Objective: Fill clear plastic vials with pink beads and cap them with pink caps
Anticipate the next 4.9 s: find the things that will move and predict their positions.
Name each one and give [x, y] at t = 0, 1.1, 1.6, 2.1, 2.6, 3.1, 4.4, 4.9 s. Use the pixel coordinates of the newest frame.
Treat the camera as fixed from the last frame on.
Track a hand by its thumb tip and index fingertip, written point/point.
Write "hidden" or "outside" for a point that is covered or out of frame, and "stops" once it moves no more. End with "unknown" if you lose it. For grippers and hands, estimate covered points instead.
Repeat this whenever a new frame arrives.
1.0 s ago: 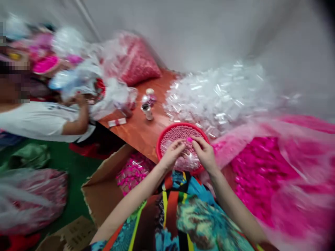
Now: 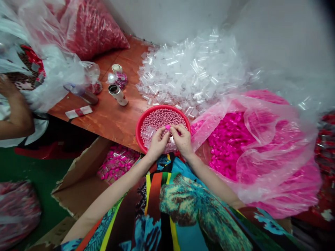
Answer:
clear plastic vial: [167, 134] [168, 136] [165, 134] [162, 133] [154, 138] hidden hidden hidden
pink cap: [168, 128] [171, 132] [167, 130] [164, 129] [156, 133] hidden hidden hidden
right hand: [171, 127]/[168, 128] [167, 139]/[165, 128] unknown

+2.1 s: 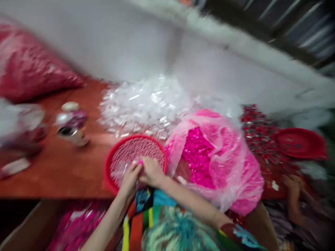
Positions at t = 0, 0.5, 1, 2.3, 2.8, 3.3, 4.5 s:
clear plastic vial: [138, 167] [130, 176] hidden hidden hidden hidden hidden
pink cap: [140, 162] [132, 170] hidden hidden hidden hidden hidden
clear plastic vial: hidden hidden hidden hidden [144, 154] [146, 162] [139, 172]
pink cap: hidden hidden hidden hidden [184, 158] [170, 156] [140, 160]
left hand: [146, 165]/[146, 166] [134, 172]/[134, 170] unknown
right hand: [140, 175]/[136, 159] [132, 185]/[129, 168] [139, 163]/[138, 158] [185, 152]/[182, 152] [181, 157]/[178, 157] [171, 156]/[174, 156] [146, 164]/[143, 164]

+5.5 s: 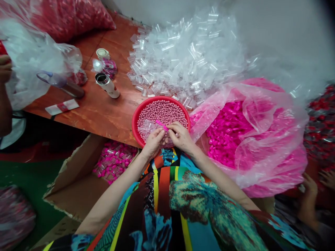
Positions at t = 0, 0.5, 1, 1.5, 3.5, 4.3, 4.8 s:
clear plastic vial: [164, 135] [166, 135] [166, 135] [132, 137] hidden hidden hidden
pink cap: [163, 126] [168, 130] [168, 128] [137, 132] hidden hidden hidden
clear plastic vial: hidden hidden hidden hidden [168, 123] [166, 131] [163, 132]
left hand: [168, 131]/[167, 133] [169, 130]/[166, 135] [169, 129]/[168, 133] [141, 137]/[137, 135] [170, 124]/[166, 118] [170, 129]/[170, 131] [164, 129]/[164, 132]
right hand: [169, 130]/[164, 131] [167, 126]/[163, 122] [162, 139]/[161, 124] [159, 132]/[160, 120] [197, 134]/[200, 135] [174, 126]/[172, 125] [174, 128]/[169, 128]

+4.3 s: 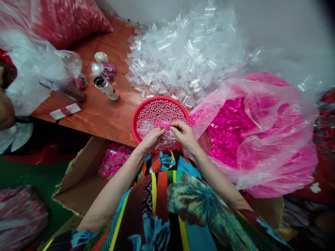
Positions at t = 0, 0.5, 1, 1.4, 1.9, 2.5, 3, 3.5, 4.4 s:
pink cap: [164, 125] [166, 124] [159, 125] [159, 126] [159, 129] [159, 125] [159, 126] [157, 128] [162, 129]
left hand: [167, 129]/[168, 131] [161, 130]/[162, 132] [160, 129]/[162, 134] [160, 131]/[161, 133] [159, 132]/[161, 135] [162, 132]/[163, 132] [163, 132]/[162, 133] [164, 133]/[161, 134] [164, 131]/[164, 132]
right hand: [171, 127]/[169, 125] [172, 128]/[167, 128] [166, 128]/[162, 129] [165, 128]/[162, 128] [164, 132]/[161, 132] [163, 128]/[161, 127] [164, 129]/[162, 129] [163, 133]/[159, 135] [158, 140]/[157, 126]

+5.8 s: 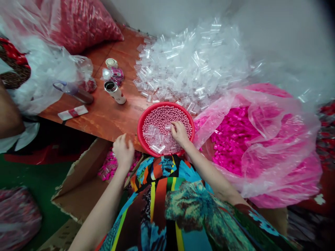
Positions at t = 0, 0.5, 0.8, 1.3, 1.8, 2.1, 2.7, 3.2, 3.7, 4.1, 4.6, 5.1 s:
clear plastic vial: hidden [171, 126] [174, 124] [172, 128] [168, 136] [166, 135] [169, 137] [171, 137] [170, 136] [176, 146] [172, 142] [117, 155]
pink cap: hidden hidden hidden [216, 142] [172, 128] [172, 130] [170, 130] [171, 131] [170, 130] [180, 145] [176, 138] [118, 152]
left hand: [134, 140]/[133, 135] [169, 127]/[170, 127] [172, 127]/[175, 126] [177, 130]/[175, 129] [170, 131]/[171, 136] [166, 131]/[168, 136] [171, 133]/[172, 134] [172, 133]/[173, 135] [175, 133]/[174, 133] [183, 145]/[180, 146] [178, 140]/[177, 138] [123, 152]/[122, 149]
right hand: [172, 127]/[169, 126] [213, 145]/[209, 143] [201, 142]/[200, 141] [211, 142]/[213, 142] [173, 129]/[170, 126] [174, 132]/[169, 130] [172, 130]/[170, 128] [174, 131]/[170, 131] [175, 131]/[169, 130] [183, 119]/[164, 125] [186, 119]/[177, 124] [173, 134]/[172, 132]

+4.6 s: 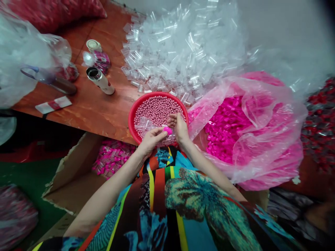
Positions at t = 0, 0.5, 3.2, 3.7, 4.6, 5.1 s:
clear plastic vial: [163, 134] [107, 150] hidden hidden hidden hidden
pink cap: [168, 130] [108, 147] hidden hidden hidden hidden
pink cap: hidden hidden hidden [188, 122] [165, 121] [164, 121]
left hand: [170, 132]/[169, 130] [113, 146]/[113, 143] [172, 122]/[174, 125] [171, 124]/[174, 125] [168, 127]/[167, 127] [168, 128]/[168, 127]
right hand: [178, 110]/[169, 115] [166, 126]/[165, 124] unknown

